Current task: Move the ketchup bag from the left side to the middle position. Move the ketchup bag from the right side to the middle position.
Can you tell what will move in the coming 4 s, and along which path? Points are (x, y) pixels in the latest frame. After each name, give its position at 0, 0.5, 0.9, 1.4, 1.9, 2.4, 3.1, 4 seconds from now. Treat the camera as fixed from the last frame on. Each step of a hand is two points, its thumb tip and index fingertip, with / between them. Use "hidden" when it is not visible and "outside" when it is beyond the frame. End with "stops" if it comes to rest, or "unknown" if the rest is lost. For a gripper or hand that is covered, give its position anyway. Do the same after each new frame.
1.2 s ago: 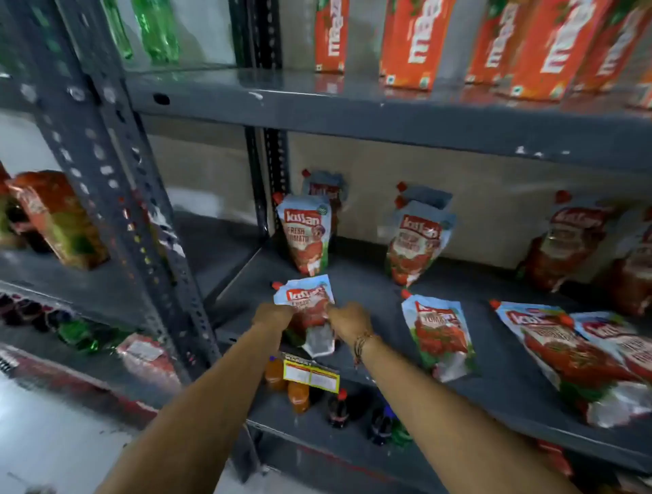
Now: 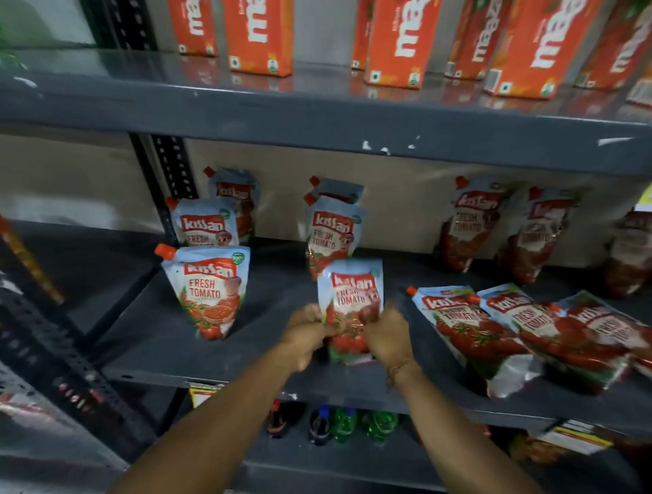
small Kissan ketchup pouch: (351, 307) (325, 295) stops
large Kissan ketchup pouch: (472, 336) (472, 336) (479, 336) (485, 281) (469, 299) stops
large Kissan ketchup pouch: (550, 332) (550, 332) (550, 332) (550, 332) (550, 332) (533, 330) (574, 295) (574, 295)
large Kissan ketchup pouch: (614, 328) (614, 328) (614, 328) (614, 328) (614, 328) (614, 328) (595, 337) outside
left hand: (345, 331)/(338, 317) (321, 327)/(304, 329) (471, 325)/(469, 334) (468, 307)/(457, 286) (441, 315)/(422, 315) (546, 338)/(523, 327) (591, 331)/(575, 335) outside
right hand: (366, 313)/(369, 309) (374, 311)/(368, 303) (484, 325)/(490, 326) (512, 303)/(502, 300) (499, 315)/(492, 303) (581, 311)/(577, 323) (643, 319)/(636, 310) outside

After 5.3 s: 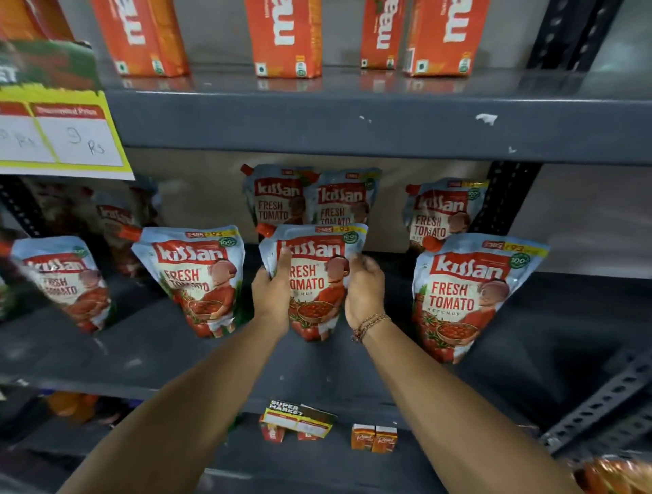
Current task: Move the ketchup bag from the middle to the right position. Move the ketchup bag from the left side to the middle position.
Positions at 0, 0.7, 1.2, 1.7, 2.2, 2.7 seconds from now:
small Kissan ketchup pouch: (66, 282) (66, 282) (66, 282) (66, 282) (92, 279) (94, 275)
large Kissan ketchup pouch: (195, 279) (197, 277) (228, 277) (240, 278) stops
large Kissan ketchup pouch: (314, 279) (359, 290) stops
left hand: (289, 247)/(298, 259) (214, 284)/(225, 288) (198, 239)/(200, 254) (182, 253)/(192, 274) (38, 253)/(68, 268) (28, 271)/(69, 284)
right hand: (351, 252)/(340, 255) (305, 296)/(299, 294) (266, 254)/(249, 253) (280, 284)/(269, 292) (90, 275)/(97, 275) (83, 290)/(110, 297)

